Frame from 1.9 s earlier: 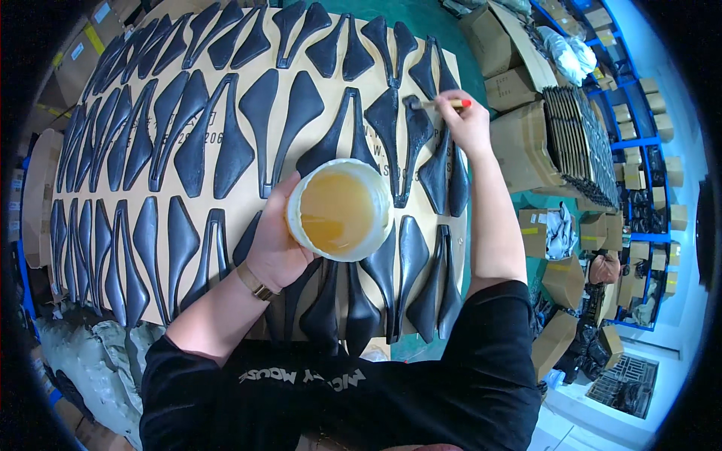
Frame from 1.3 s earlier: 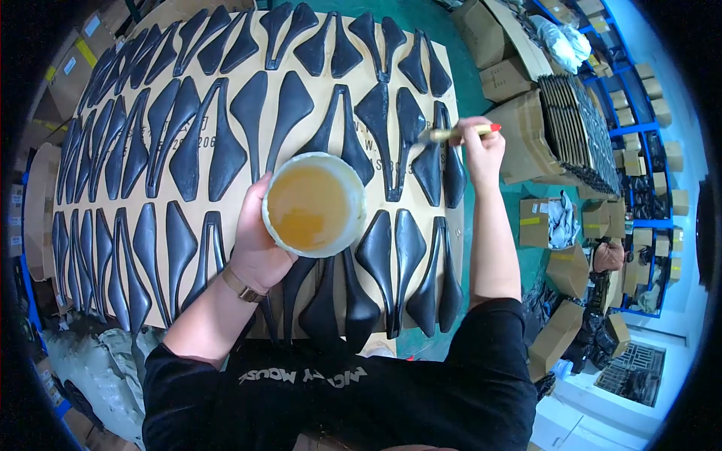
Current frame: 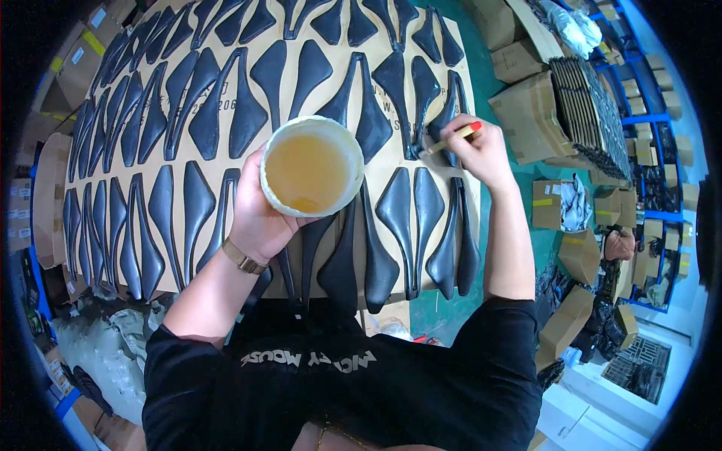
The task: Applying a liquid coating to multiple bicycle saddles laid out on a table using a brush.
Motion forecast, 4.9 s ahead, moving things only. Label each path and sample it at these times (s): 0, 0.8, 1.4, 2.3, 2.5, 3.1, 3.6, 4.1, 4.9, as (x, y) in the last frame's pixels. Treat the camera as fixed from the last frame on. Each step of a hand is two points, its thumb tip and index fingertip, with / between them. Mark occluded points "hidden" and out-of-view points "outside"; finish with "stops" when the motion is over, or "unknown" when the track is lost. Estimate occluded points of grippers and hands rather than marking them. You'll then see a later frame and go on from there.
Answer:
translucent plastic cup of amber glue: (311, 167) (262, 156) (216, 124) (218, 144) (214, 150) (217, 158) (210, 162) (214, 158) (223, 150)
wooden brush with red tip: (449, 140) (313, 141) (343, 72) (369, 54) (345, 93) (325, 116) (319, 115) (321, 85) (214, 136)
left hand: (259, 151)/(307, 141) (217, 136)/(262, 135) (175, 118)/(214, 105) (177, 134)/(209, 123) (177, 138)/(210, 129) (174, 147)/(213, 137) (171, 151)/(210, 141) (171, 150)/(210, 140) (182, 136)/(218, 126)
right hand: (453, 132)/(451, 134) (368, 103)/(352, 116) (344, 54)/(348, 60) (369, 56)/(366, 58) (354, 68)/(349, 71) (319, 111)/(322, 114) (311, 108)/(314, 110) (319, 89)/(321, 89) (225, 117)/(223, 110)

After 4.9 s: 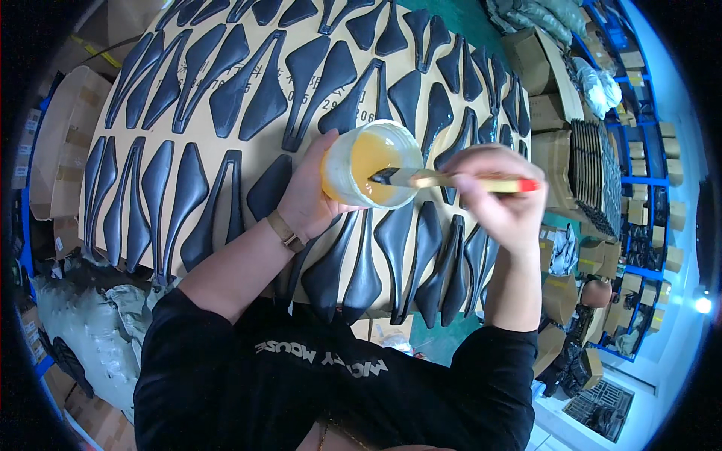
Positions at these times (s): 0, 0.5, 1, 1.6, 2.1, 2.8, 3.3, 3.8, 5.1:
translucent plastic cup of amber glue: (373, 166) (376, 175) (366, 180) (359, 179) (347, 177) (340, 182) (310, 193) (220, 196) (222, 113)
wooden brush with red tip: (449, 180) (463, 88) (451, 106) (438, 83) (460, 133) (500, 173) (427, 312) (202, 242) (368, 73)
left hand: (328, 132)/(367, 137) (332, 138)/(365, 146) (319, 144)/(351, 147) (311, 145)/(347, 147) (302, 145)/(338, 145) (292, 152)/(331, 153) (255, 156)/(306, 160) (175, 162)/(220, 166) (184, 95)/(219, 90)
right hand: (472, 174)/(471, 166) (475, 85)/(470, 87) (456, 87)/(453, 91) (444, 89)/(439, 88) (462, 127)/(456, 126) (526, 167)/(521, 167) (491, 344)/(494, 315) (208, 248)/(222, 235) (365, 54)/(370, 60)

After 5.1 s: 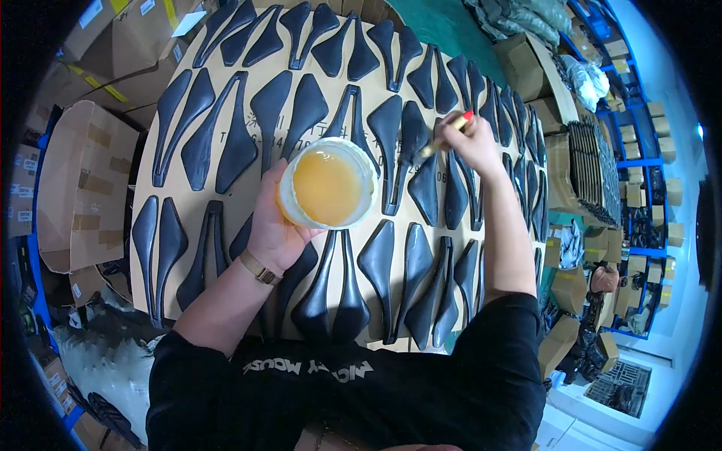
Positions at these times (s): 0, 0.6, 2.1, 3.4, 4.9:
translucent plastic cup of amber glue: (328, 184) (335, 192) (354, 195) (319, 214) (312, 218)
wooden brush with red tip: (442, 139) (456, 156) (463, 131) (423, 143) (453, 150)
left hand: (279, 162)/(317, 157) (287, 168)/(324, 165) (305, 170)/(346, 169) (270, 184)/(311, 179) (257, 197)/(297, 187)
right hand: (441, 121)/(441, 124) (473, 141)/(467, 141) (488, 127)/(480, 127) (425, 133)/(424, 135) (452, 150)/(453, 147)

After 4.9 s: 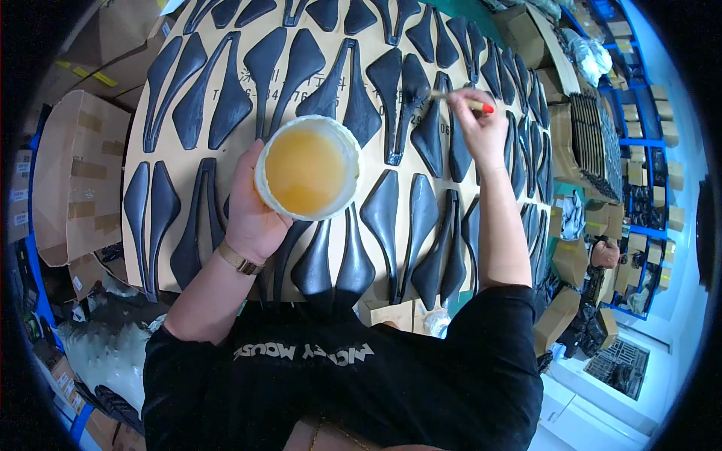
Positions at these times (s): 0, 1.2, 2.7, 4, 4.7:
translucent plastic cup of amber glue: (308, 168) (300, 164) (223, 161) (208, 134) (197, 144)
wooden brush with red tip: (453, 100) (460, 63) (207, 168) (357, 33) (311, 131)
left hand: (249, 149)/(291, 137) (241, 145)/(282, 134) (175, 134)/(218, 131) (168, 119)/(204, 107) (154, 128)/(193, 115)
right hand: (453, 100)/(454, 98) (461, 60)/(460, 61) (208, 165)/(221, 158) (362, 34)/(360, 39) (311, 116)/(315, 117)

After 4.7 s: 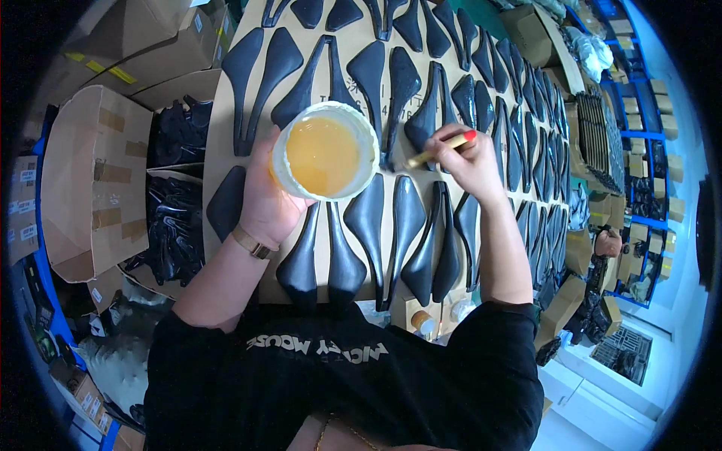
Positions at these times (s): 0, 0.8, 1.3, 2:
translucent plastic cup of amber glue: (325, 152) (328, 155) (339, 148) (321, 166)
wooden brush with red tip: (434, 152) (470, 138) (451, 67) (416, 76)
left hand: (268, 129)/(312, 121) (271, 132)/(317, 124) (283, 129)/(327, 121) (260, 141)/(305, 128)
right hand: (437, 140)/(436, 140) (508, 127)/(501, 121) (481, 58)/(472, 59) (419, 55)/(414, 55)

